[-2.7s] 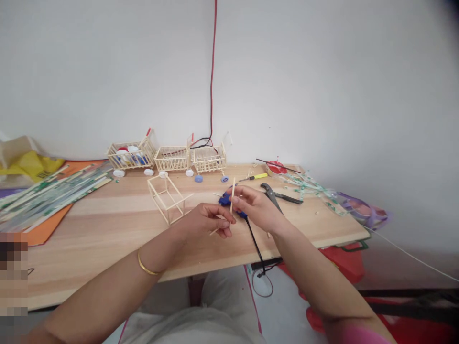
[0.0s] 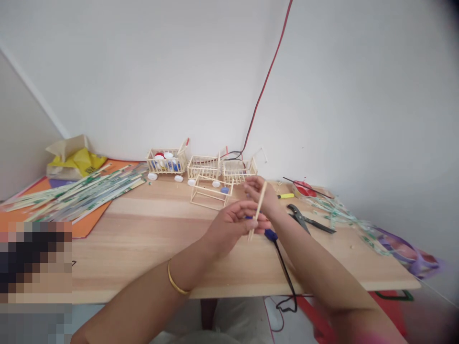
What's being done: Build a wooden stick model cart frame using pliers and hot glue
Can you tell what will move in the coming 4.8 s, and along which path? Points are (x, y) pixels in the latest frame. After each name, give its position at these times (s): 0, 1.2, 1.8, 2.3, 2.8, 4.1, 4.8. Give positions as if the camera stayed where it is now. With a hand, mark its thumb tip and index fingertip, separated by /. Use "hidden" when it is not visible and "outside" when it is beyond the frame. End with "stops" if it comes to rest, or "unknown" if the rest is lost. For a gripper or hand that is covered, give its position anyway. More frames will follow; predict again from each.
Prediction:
thin wooden stick: (259, 206) (238, 199) (239, 197) (237, 194) (237, 197) (252, 215) (245, 205)
thin wooden stick: (255, 219) (237, 196) (238, 195) (236, 193) (237, 195) (251, 214) (246, 208)
left hand: (261, 224)/(259, 210) (244, 202)/(243, 205) (247, 206)/(245, 213) (244, 202)/(243, 207) (246, 203)/(243, 211) (253, 219)/(252, 228) (252, 213)/(250, 214)
right hand: (244, 186)/(247, 181) (244, 222)/(245, 215) (245, 221)/(243, 221) (245, 222)/(242, 222) (244, 224)/(245, 223) (250, 219)/(252, 221) (251, 229)/(252, 213)

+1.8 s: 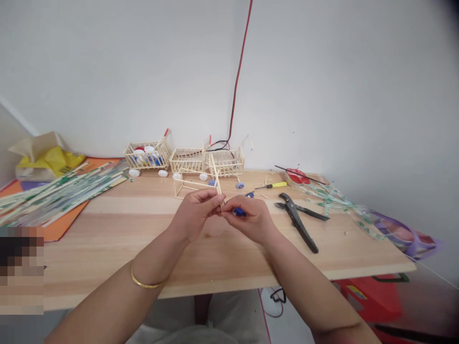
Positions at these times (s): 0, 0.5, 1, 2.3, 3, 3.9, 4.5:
thin wooden stick: (218, 188) (216, 186) (217, 189) (235, 207) (226, 197) (222, 192) (226, 198)
thin wooden stick: (217, 186) (215, 185) (216, 187) (233, 207) (226, 200) (223, 195) (225, 201)
left hand: (225, 198)/(225, 205) (222, 194)/(223, 200) (224, 195)/(222, 204) (234, 211)/(236, 221) (233, 205)/(233, 206) (230, 201)/(231, 202) (234, 206)/(230, 211)
right hand: (226, 214)/(224, 214) (226, 215)/(223, 216) (225, 217)/(226, 216) (232, 212)/(236, 213) (231, 222)/(233, 205) (226, 216)/(234, 211) (276, 211)/(284, 198)

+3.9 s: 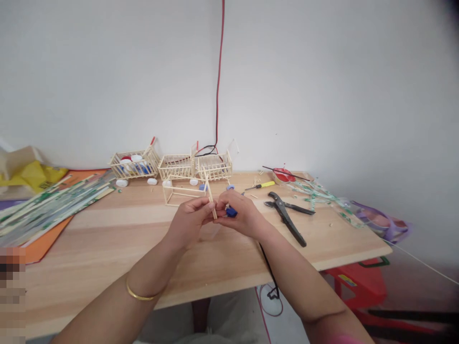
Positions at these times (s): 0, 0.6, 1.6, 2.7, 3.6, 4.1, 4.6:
black cutting pliers: (285, 212) (280, 212) (276, 210) (255, 229) (250, 229) (247, 226) (247, 226)
thin wooden stick: (211, 197) (215, 203) (231, 216) (235, 215) (235, 214) stops
thin wooden stick: (212, 200) (215, 205) (230, 217) (234, 216) (234, 215) stops
left hand: (218, 205)/(220, 206) (223, 210)/(220, 215) (233, 226)/(231, 233) (230, 224)/(234, 231) (225, 223)/(229, 229) (225, 221)/(228, 229) (229, 224)/(229, 228)
right hand: (216, 220)/(223, 214) (265, 211)/(272, 197) (284, 224)/(279, 205) (269, 248)/(254, 225) (262, 244)/(255, 232) (254, 238)/(254, 229) (253, 237)/(257, 233)

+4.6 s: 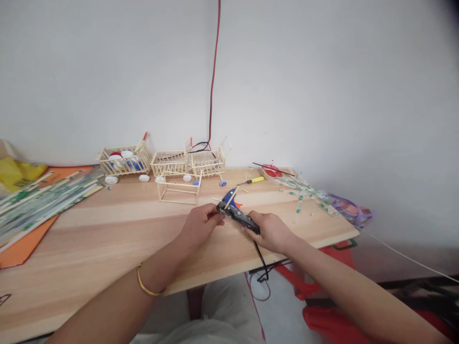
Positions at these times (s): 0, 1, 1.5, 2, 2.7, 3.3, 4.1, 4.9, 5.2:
black cutting pliers: (240, 217) (242, 217) (243, 217) (237, 212) (229, 212) (247, 208) (271, 210) stops
thin wooden stick: (227, 204) (231, 204) (231, 202) (227, 195) (224, 192) (218, 186) (230, 198) (229, 196) (222, 192)
thin wooden stick: (227, 204) (230, 205) (230, 203) (226, 196) (223, 193) (217, 187) (229, 199) (228, 197) (221, 193)
left hand: (223, 216)/(223, 219) (221, 213)/(220, 223) (223, 213)/(224, 222) (218, 206)/(220, 213) (210, 201)/(214, 206) (207, 198)/(210, 203) (221, 207)/(225, 212) (219, 205)/(223, 211) (215, 201)/(215, 208)
right hand: (245, 227)/(249, 223) (244, 229)/(243, 214) (244, 227)/(248, 221) (239, 228)/(237, 214) (233, 237)/(225, 223) (253, 226)/(246, 211) (228, 198)/(225, 202) (227, 194)/(225, 200) (251, 215)/(264, 193)

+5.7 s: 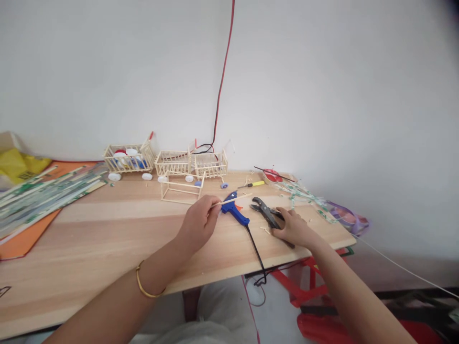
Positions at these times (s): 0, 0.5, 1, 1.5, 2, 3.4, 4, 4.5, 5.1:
black cutting pliers: (269, 216) (255, 216) (239, 215) (237, 216) stops
left hand: (218, 207)/(221, 208) (217, 204)/(217, 207) (218, 209)/(218, 211) (219, 211)/(221, 212) (218, 210)/(221, 210) (220, 208)/(218, 220) (221, 209)/(218, 223) (220, 209)/(216, 223) (221, 209)/(217, 216)
right hand: (272, 229)/(275, 209) (258, 232)/(257, 213) (241, 232)/(245, 210) (237, 232)/(242, 212) (236, 231)/(241, 215) (238, 230)/(244, 220) (237, 233)/(245, 228) stops

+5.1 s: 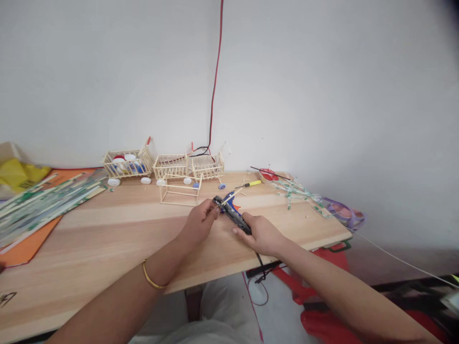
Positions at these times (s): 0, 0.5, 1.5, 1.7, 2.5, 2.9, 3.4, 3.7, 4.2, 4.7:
black cutting pliers: (233, 215) (231, 215) (234, 215) (231, 212) (232, 210) (263, 210) (267, 212) stops
thin wooden stick: (227, 200) (225, 199) (227, 199) (225, 195) (216, 187) (218, 190) (230, 198) (226, 200) (223, 200) (235, 199)
thin wooden stick: (226, 201) (224, 200) (226, 200) (225, 196) (216, 188) (218, 191) (229, 199) (223, 203) (205, 195) (209, 207)
left hand: (219, 209)/(216, 215) (217, 208)/(214, 218) (222, 208)/(218, 216) (217, 204)/(217, 211) (206, 198)/(209, 204) (215, 201)/(216, 203) (223, 208)/(223, 214) (222, 208)/(225, 212) (208, 194)/(209, 201) (224, 210)/(226, 210)
right hand: (235, 230)/(241, 226) (233, 230)/(240, 226) (235, 232)/(237, 225) (231, 229)/(229, 224) (232, 228)/(229, 213) (258, 216)/(272, 206) (228, 196)/(225, 201) (227, 193)/(227, 201) (226, 195)/(225, 202) (235, 196)/(231, 205)

